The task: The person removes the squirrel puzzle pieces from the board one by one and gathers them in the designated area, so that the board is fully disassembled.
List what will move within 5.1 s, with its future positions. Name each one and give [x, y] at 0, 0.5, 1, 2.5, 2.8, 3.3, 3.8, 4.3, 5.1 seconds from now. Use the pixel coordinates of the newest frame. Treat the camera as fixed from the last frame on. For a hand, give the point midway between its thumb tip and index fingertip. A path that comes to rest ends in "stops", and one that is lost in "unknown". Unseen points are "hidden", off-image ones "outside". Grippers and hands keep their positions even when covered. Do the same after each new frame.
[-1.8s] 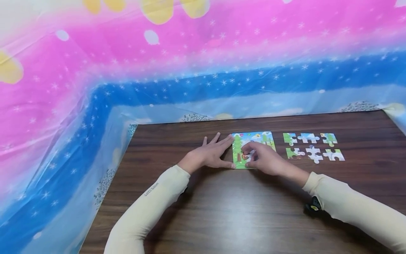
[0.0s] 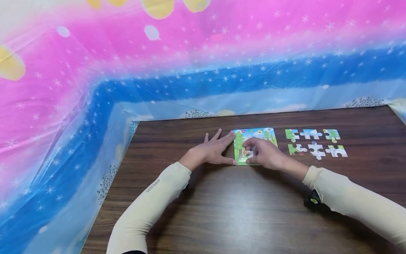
green corner puzzle piece with brown acorn: [246, 155] [245, 154] [244, 154] [297, 166] [302, 169] [302, 173] stops
right hand: [239, 153] [239, 152] [239, 153] [289, 162] [292, 165] [280, 155] [255, 152] [252, 151] [252, 154]

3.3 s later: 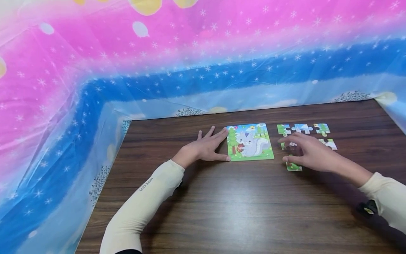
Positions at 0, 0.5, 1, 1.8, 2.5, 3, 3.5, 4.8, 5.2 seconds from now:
white puzzle piece with squirrel body: [251, 150] [251, 150] [250, 151] [250, 151] [270, 152] [310, 160] [314, 164] hidden [313, 167]
right hand: [272, 151] [248, 148] [245, 148] [245, 151] [266, 151] [302, 158] [304, 162] [253, 148] [254, 148]

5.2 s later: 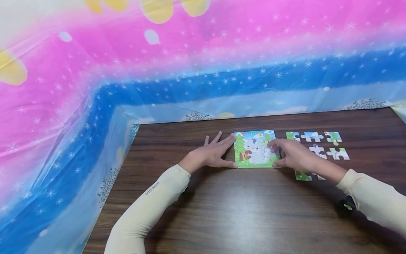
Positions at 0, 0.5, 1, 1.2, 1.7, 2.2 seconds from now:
green and white corner puzzle piece with squirrel tail: [272, 157] [272, 157] [272, 156] [273, 156] [328, 162] [350, 172]
right hand: [262, 154] [262, 155] [262, 154] [266, 154] [315, 161] [338, 166]

